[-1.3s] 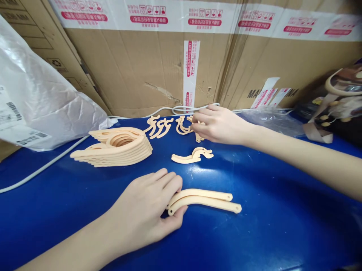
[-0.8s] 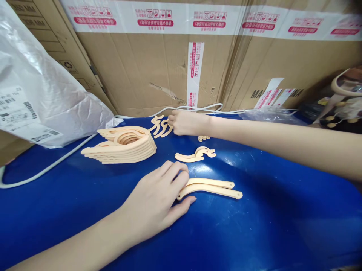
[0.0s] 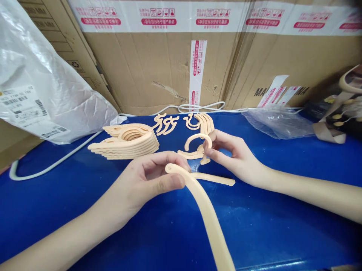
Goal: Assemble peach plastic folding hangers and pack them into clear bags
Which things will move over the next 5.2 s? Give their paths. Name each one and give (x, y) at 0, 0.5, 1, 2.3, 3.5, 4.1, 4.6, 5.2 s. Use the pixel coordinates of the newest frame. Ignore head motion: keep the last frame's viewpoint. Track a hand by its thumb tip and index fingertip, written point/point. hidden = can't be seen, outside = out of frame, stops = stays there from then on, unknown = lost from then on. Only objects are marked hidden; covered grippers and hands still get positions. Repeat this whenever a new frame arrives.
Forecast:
long peach hanger arm: (208, 212) (197, 206) (180, 163) (170, 167) (166, 167) (165, 169) (164, 169) (162, 172)
peach hanger hook: (206, 140) (209, 140) (209, 143) (210, 142) (209, 144) (209, 144) (209, 143) (192, 137)
left hand: (189, 176)/(184, 177) (180, 156)/(179, 160) (184, 162)/(181, 175) (188, 175)/(191, 172) (187, 175)/(190, 169) (184, 175)/(198, 164) (188, 173)/(196, 162) (187, 171)/(183, 177)
right hand: (205, 149)/(208, 153) (206, 153)/(210, 152) (204, 158)/(208, 149) (204, 153)/(203, 143) (204, 158)/(202, 143) (204, 158)/(196, 135) (204, 159)/(196, 135) (198, 187)/(192, 178)

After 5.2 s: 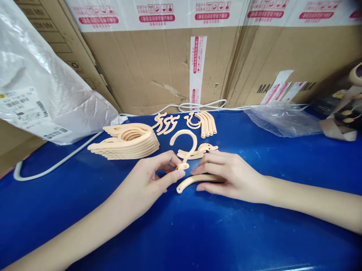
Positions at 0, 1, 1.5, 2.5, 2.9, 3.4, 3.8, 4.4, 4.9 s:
long peach hanger arm: (161, 172) (154, 194) (156, 198) (162, 197) (164, 195) (165, 195) (155, 193) (152, 182) (157, 184)
long peach hanger arm: (205, 178) (208, 181) (208, 176) (209, 183) (209, 183) (210, 183) (210, 182) (206, 158) (203, 155)
peach hanger hook: (192, 136) (179, 137) (189, 143) (192, 147) (194, 147) (195, 147) (196, 148) (198, 150) (195, 151)
left hand: (187, 171)/(183, 178) (184, 155)/(193, 156) (188, 167)/(199, 165) (191, 174)/(198, 173) (192, 173)/(201, 173) (194, 176)/(200, 185) (192, 181)/(195, 179) (192, 187)/(196, 172) (194, 192)/(193, 181)
right hand: (199, 188)/(192, 179) (198, 193)/(201, 187) (200, 180)/(197, 175) (200, 189)/(203, 184) (201, 188)/(203, 183) (201, 189)/(200, 183) (199, 187)/(204, 185) (206, 187)/(206, 178) (205, 174)/(198, 174)

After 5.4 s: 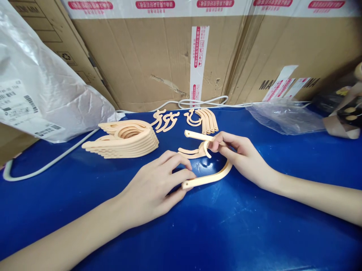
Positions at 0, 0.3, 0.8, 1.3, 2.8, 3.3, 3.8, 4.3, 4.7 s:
long peach hanger arm: (210, 178) (212, 170) (210, 168) (208, 167) (205, 180) (208, 174) stops
long peach hanger arm: (209, 139) (208, 140) (208, 140) (206, 146) (210, 148) (217, 140) (217, 137) (216, 140) (216, 141)
peach hanger hook: (206, 148) (208, 148) (207, 148) (205, 153) (204, 157) (211, 149) stops
small peach hanger clip piece: (194, 156) (198, 155) (175, 161) (180, 158) (167, 167) (179, 166) (179, 179) stops
small peach hanger clip piece: (201, 148) (201, 148) (176, 152) (179, 153) (172, 155) (174, 158) (167, 159) stops
left hand: (189, 183)/(197, 180) (196, 193)/(200, 157) (185, 181)/(173, 171) (180, 170)/(182, 154) (157, 159)/(174, 149) (184, 175)/(180, 169) (191, 182)/(179, 182) (193, 184)/(177, 173) (191, 185)/(171, 180)
right hand: (216, 148)/(214, 152) (215, 145)/(215, 150) (215, 147)/(212, 152) (216, 147)/(208, 155) (204, 185)/(208, 185) (205, 180)/(205, 175) (204, 181)/(205, 171) (205, 181)/(203, 172) (205, 182)/(201, 172)

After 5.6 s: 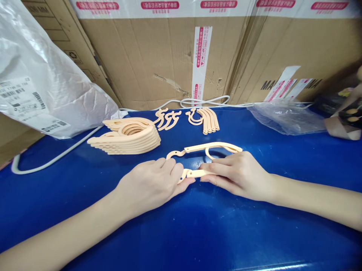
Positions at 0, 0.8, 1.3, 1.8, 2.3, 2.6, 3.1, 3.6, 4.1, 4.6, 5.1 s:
long peach hanger arm: (209, 173) (210, 174) (210, 174) (208, 184) (211, 179) (210, 187) (203, 204) (206, 212) (200, 203) (198, 198) (197, 182)
long peach hanger arm: (214, 145) (214, 144) (214, 142) (210, 146) (206, 150) (199, 154) (200, 141) (204, 141) stops
peach hanger hook: (207, 152) (208, 152) (207, 150) (205, 155) (206, 162) (200, 164) (192, 148) (194, 145) stops
small peach hanger clip piece: (181, 178) (180, 179) (179, 180) hidden hidden hidden (174, 214) (174, 223) (189, 198) (188, 192) (196, 171)
left hand: (191, 177)/(172, 179) (192, 178)/(171, 182) (192, 179)/(174, 181) (195, 193)/(184, 193) (195, 193)/(182, 191) (198, 207)/(182, 199) (191, 182)/(186, 181) (198, 204)/(196, 185) (185, 187)/(201, 193) (201, 213)/(202, 188) (192, 185)/(198, 182)
right hand: (205, 178)/(199, 172) (206, 180)/(200, 171) (206, 180)/(201, 172) (206, 193)/(201, 177) (215, 155)/(215, 159) (210, 157)/(206, 161) (207, 158)/(201, 156) (207, 156)/(206, 159) (207, 156)/(206, 158) (207, 155)/(204, 154) (206, 155)/(203, 152)

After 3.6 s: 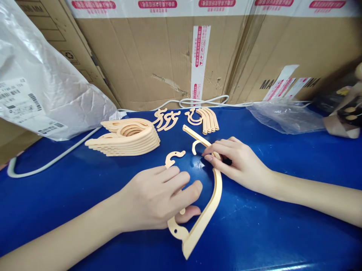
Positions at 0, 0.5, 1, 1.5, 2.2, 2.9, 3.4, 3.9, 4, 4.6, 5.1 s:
long peach hanger arm: (207, 214) (201, 205) (199, 200) (198, 183) (197, 182) (205, 200) (215, 227) (180, 230) (180, 230) (167, 175) (170, 158)
long peach hanger arm: (204, 142) (204, 140) (203, 139) (202, 140) (200, 142) (205, 172) (225, 195) (211, 214) (211, 214) (189, 193) (185, 180)
peach hanger hook: (194, 145) (195, 145) (195, 144) (194, 146) (192, 148) (195, 176) (209, 191) (203, 198) (203, 198) (189, 179) (186, 167)
small peach hanger clip piece: (174, 226) (190, 200) (188, 194) (197, 172) hidden hidden (194, 185) (188, 174) (188, 172) (190, 163) (189, 158)
small peach hanger clip piece: (169, 160) (169, 160) (169, 160) (169, 160) (169, 160) (169, 160) (169, 160) (177, 152) (185, 149) (237, 138) (216, 174)
left hand: (198, 205)/(196, 186) (186, 189)/(201, 194) (202, 215)/(203, 189) (193, 187)/(198, 183) (190, 186)/(199, 182) (194, 197)/(205, 192) (201, 217)/(212, 218) (203, 214)/(196, 211) (200, 206)/(193, 205) (178, 174)/(193, 171) (177, 161)/(182, 162)
right hand: (207, 157)/(206, 160) (207, 156)/(206, 158) (207, 156)/(204, 155) (206, 156)/(203, 152) (205, 158)/(202, 154) (206, 165)/(198, 159) (193, 157)/(184, 149) (198, 148)/(198, 149) (207, 144)/(206, 145) (254, 117)/(253, 124) (213, 171)/(211, 169)

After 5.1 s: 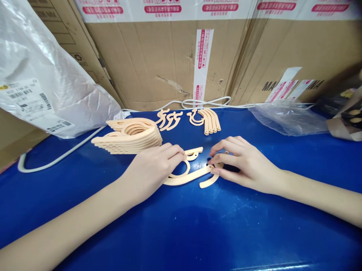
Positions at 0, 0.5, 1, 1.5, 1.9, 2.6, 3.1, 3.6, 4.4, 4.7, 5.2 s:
long peach hanger arm: (187, 178) (187, 180) (187, 181) (185, 176) (185, 176) (187, 176) (185, 175) (189, 170) (192, 173) (192, 171) (191, 170)
small peach hanger clip piece: (191, 157) (189, 151) (192, 148) (190, 149) hidden hidden (189, 153) (192, 153) stops
small peach hanger clip piece: (217, 172) (219, 172) (235, 169) (235, 164) (226, 163) (224, 165) (224, 158) (224, 157) (224, 164) (224, 163) (222, 166)
left hand: (179, 159)/(184, 161) (192, 169)/(188, 155) (197, 185)/(195, 180) (193, 180)/(188, 180) (193, 180)/(187, 179) (194, 178)/(187, 178) (194, 179)/(187, 181) (196, 173)/(189, 176) (198, 177)/(195, 176) (199, 176)/(195, 177) (197, 174)/(198, 172)
right hand: (214, 170)/(213, 168) (215, 171)/(219, 164) (228, 164)/(226, 165) (225, 158)/(231, 157) (231, 165)/(226, 168) (222, 165)/(225, 167) (222, 161)/(219, 164) (222, 161)/(211, 161) (216, 171)/(206, 171) (216, 172)/(210, 172) (217, 168)/(206, 156)

